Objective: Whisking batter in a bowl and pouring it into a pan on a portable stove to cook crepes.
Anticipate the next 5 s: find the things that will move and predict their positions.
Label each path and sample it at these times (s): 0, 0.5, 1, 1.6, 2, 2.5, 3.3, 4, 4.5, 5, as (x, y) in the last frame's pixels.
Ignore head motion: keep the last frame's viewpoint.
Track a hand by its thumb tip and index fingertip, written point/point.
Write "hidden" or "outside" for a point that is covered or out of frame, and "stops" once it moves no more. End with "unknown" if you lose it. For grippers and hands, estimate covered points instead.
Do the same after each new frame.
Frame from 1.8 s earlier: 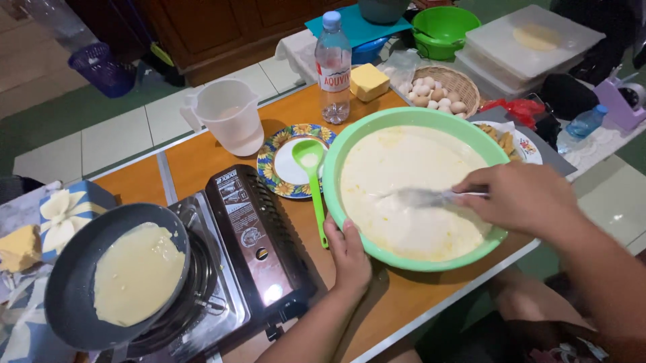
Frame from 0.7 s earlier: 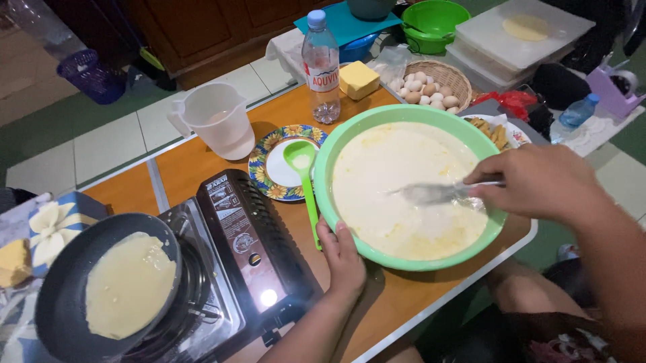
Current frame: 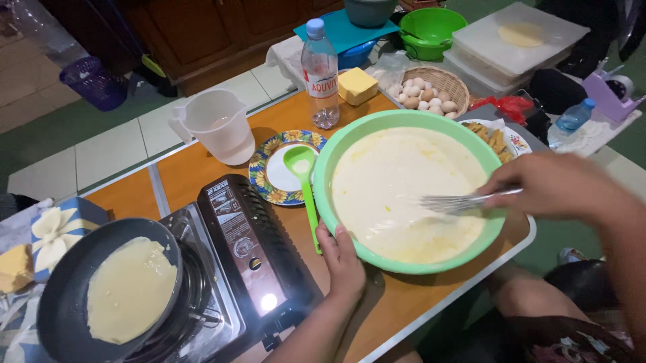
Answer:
metal whisk: (476, 201) (463, 167) (425, 178) (415, 163) (411, 194) (439, 194) (447, 149) (420, 200) (457, 159) (432, 185)
right hand: (494, 203)/(489, 190) (477, 177)/(478, 164) (439, 181)/(437, 167) (424, 166)/(422, 155) (425, 199)/(419, 186) (456, 194)/(457, 194) (480, 150)/(478, 144) (434, 202)/(433, 192) (474, 164)/(471, 155) (447, 193)/(447, 181)

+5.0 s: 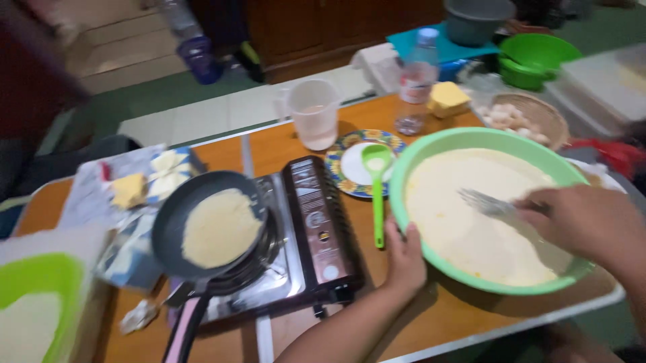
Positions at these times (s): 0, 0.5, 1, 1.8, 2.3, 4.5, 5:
metal whisk: (509, 210) (576, 257) (624, 273) (556, 272) stops
frying pan with pink handle: (209, 224) (209, 224) (209, 224) (209, 224) (227, 220) outside (216, 187)
large mint-green batter bowl: (493, 210) (494, 203) (495, 195) stops
left hand: (412, 226)/(401, 209) (414, 236)/(406, 230) (408, 352)/(401, 315) (97, 346)/(127, 342) (215, 318)/(255, 336) outside (224, 324)/(232, 332)
right hand: (524, 221)/(526, 209) (583, 257)/(585, 244) (602, 257)/(600, 242) (513, 230)/(531, 211) (463, 280)/(465, 268) unknown

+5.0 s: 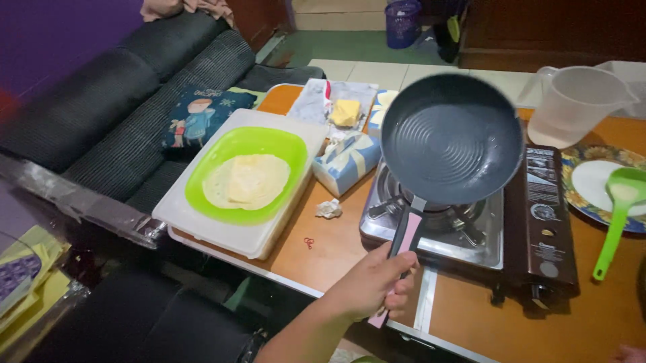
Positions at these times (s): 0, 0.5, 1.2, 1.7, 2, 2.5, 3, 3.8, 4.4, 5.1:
frying pan with pink handle: (452, 138) (438, 162) (439, 173) stops
left hand: (409, 255)/(409, 265) (410, 259)/(413, 269) (390, 251)/(404, 262) (350, 232)/(392, 259) unknown

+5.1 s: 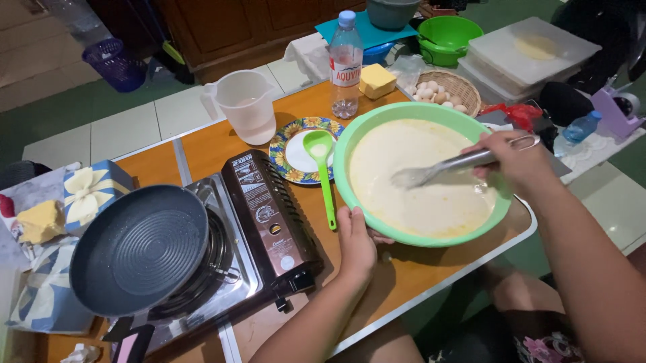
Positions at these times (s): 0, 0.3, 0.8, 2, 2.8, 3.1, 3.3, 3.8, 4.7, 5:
metal whisk: (456, 163) (453, 167) (457, 168) (493, 155) (464, 141) (457, 139) (458, 151) (456, 171) (503, 166) (497, 157)
right hand: (495, 131)/(487, 140) (486, 138)/(482, 146) (494, 135)/(486, 147) (523, 121)/(515, 135) (492, 106)/(484, 116) (486, 109)/(479, 116) (475, 122)/(470, 127) (475, 145)/(466, 152) (543, 137)/(533, 148) (545, 125)/(537, 136)

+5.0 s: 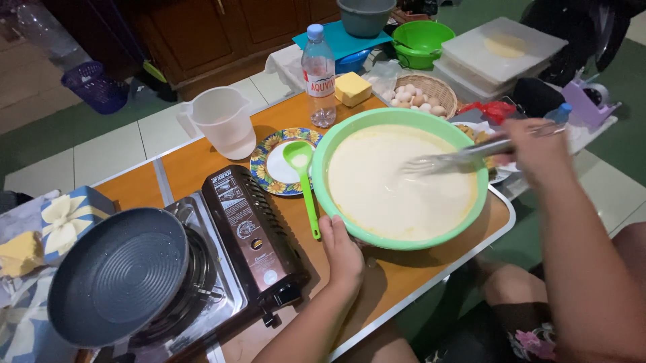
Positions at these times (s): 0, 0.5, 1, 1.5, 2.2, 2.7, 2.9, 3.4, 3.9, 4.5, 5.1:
metal whisk: (474, 153) (478, 139) (442, 141) (415, 147) (459, 173) (455, 177) (452, 158) (458, 140) (428, 148) (439, 160) (460, 179)
right hand: (514, 120)/(508, 131) (506, 112)/(498, 121) (457, 114)/(454, 120) (434, 119)/(429, 130) (477, 142)/(472, 154) (477, 146)/(470, 156) (498, 126)/(490, 133) (482, 108)/(473, 121) (446, 118)/(440, 125) (450, 134)/(445, 144) (480, 150)/(473, 159)

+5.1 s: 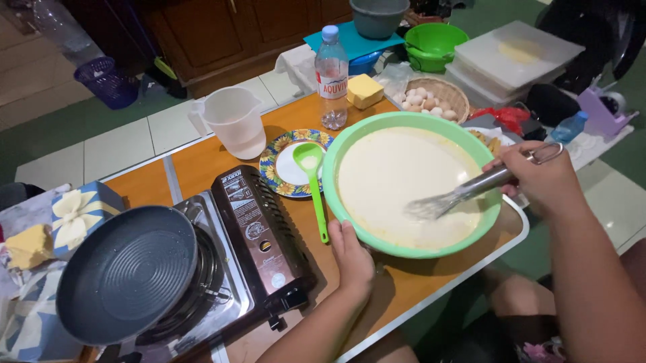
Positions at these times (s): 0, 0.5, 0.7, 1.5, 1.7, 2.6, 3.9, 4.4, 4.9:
metal whisk: (476, 186) (490, 190) (470, 191) (494, 173) (492, 169) (522, 224) hidden hidden (476, 218)
left hand: (344, 222)/(353, 220) (343, 221)/(353, 219) (345, 219)/(356, 219) (364, 271)/(364, 263) (358, 296)/(362, 284) (338, 311)/(346, 301) outside outside unknown
right hand: (499, 156)/(490, 166) (527, 165)/(515, 173) (514, 167)/(506, 175) (531, 133)/(523, 147) (527, 140)/(523, 147) (557, 200)/(557, 197) (372, 281)/(370, 267) unknown

